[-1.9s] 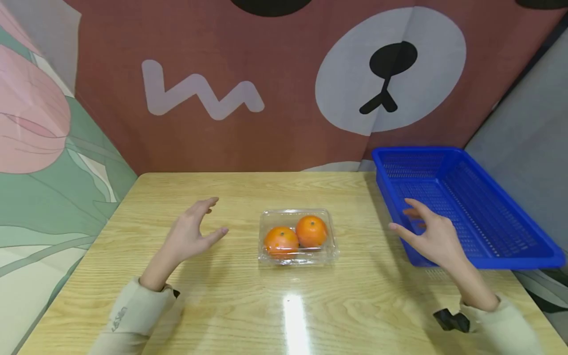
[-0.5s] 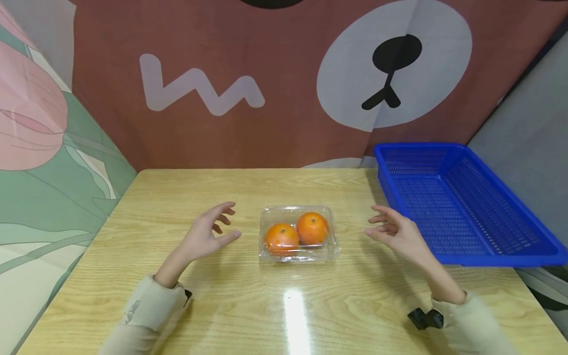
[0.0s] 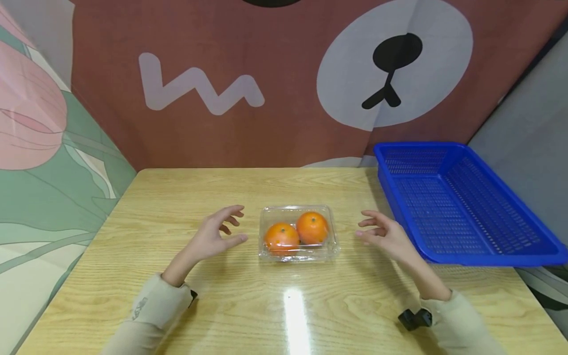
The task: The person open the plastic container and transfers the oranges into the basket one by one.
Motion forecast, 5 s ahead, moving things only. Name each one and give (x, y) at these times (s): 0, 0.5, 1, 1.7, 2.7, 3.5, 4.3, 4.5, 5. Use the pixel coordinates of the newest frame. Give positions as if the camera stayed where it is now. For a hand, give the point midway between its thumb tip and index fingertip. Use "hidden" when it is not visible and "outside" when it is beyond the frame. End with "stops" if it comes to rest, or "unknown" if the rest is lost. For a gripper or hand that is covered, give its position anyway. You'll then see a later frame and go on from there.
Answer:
left hand: (247, 222) (257, 227) (267, 228) (280, 232) (287, 235) stops
right hand: (363, 223) (353, 228) (346, 230) (339, 232) (335, 240) stops

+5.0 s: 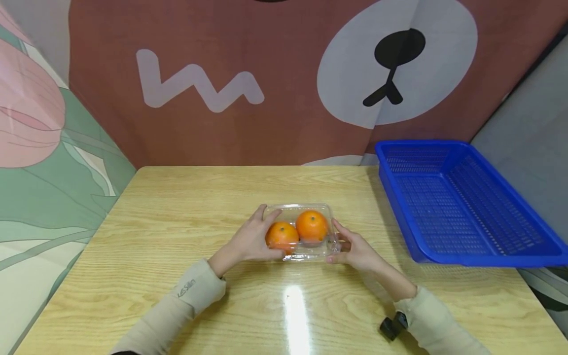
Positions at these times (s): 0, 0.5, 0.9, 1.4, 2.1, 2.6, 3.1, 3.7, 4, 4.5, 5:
left hand: (286, 232) (284, 229) (285, 227) (284, 226) (284, 223) (283, 224) (283, 225) (278, 220) (276, 224) (270, 219) (266, 207)

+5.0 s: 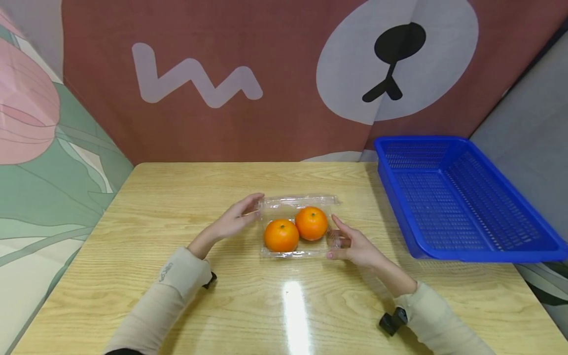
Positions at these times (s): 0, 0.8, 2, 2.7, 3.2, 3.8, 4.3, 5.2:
clear plastic clamshell container: (297, 226) (297, 217) (296, 211) (296, 216) stops
left hand: (265, 204) (261, 195) (264, 196) (266, 200) (260, 203) (257, 218) (260, 222) (261, 224)

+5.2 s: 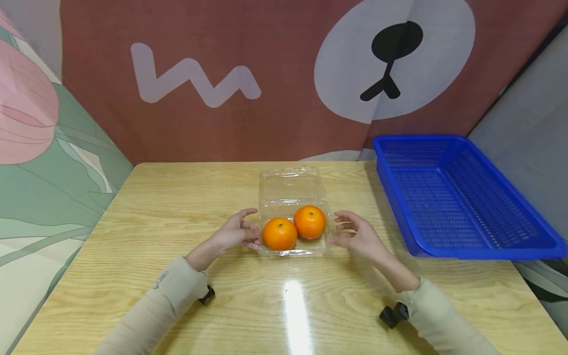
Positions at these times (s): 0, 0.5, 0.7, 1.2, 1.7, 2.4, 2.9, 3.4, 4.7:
orange: (310, 222) (310, 222) (310, 222) (310, 222) (310, 222) (310, 221) (311, 219) (313, 214) (321, 203)
right hand: (335, 227) (326, 221) (322, 220) (315, 221) (313, 223) (313, 223) (314, 220) (316, 215) (323, 202)

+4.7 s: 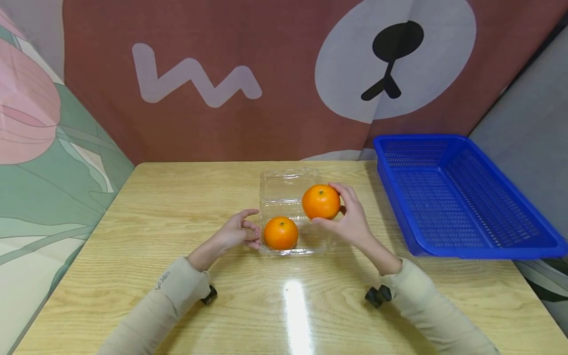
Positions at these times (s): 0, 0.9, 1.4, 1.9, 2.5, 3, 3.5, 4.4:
orange: (321, 202) (330, 187) (339, 178) (348, 167) (360, 158) (374, 148) (394, 141) (419, 138)
right hand: (323, 202) (333, 186) (341, 174) (351, 164) (363, 153) (378, 143) (397, 135) (425, 129)

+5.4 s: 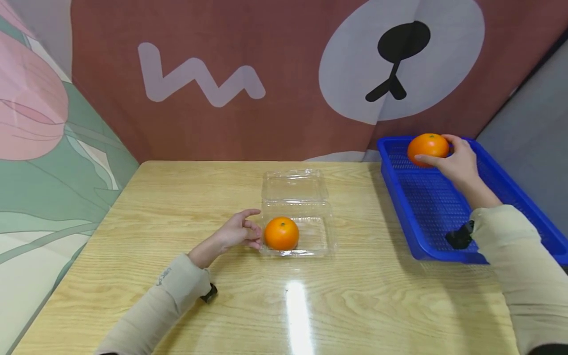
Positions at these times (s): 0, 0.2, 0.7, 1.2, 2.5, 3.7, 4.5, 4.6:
orange: (429, 150) (429, 153) (421, 158) (420, 164) (409, 177) stops
right hand: (434, 143) (435, 146) (426, 152) (427, 159) (413, 174) (417, 177) (426, 174) (428, 173)

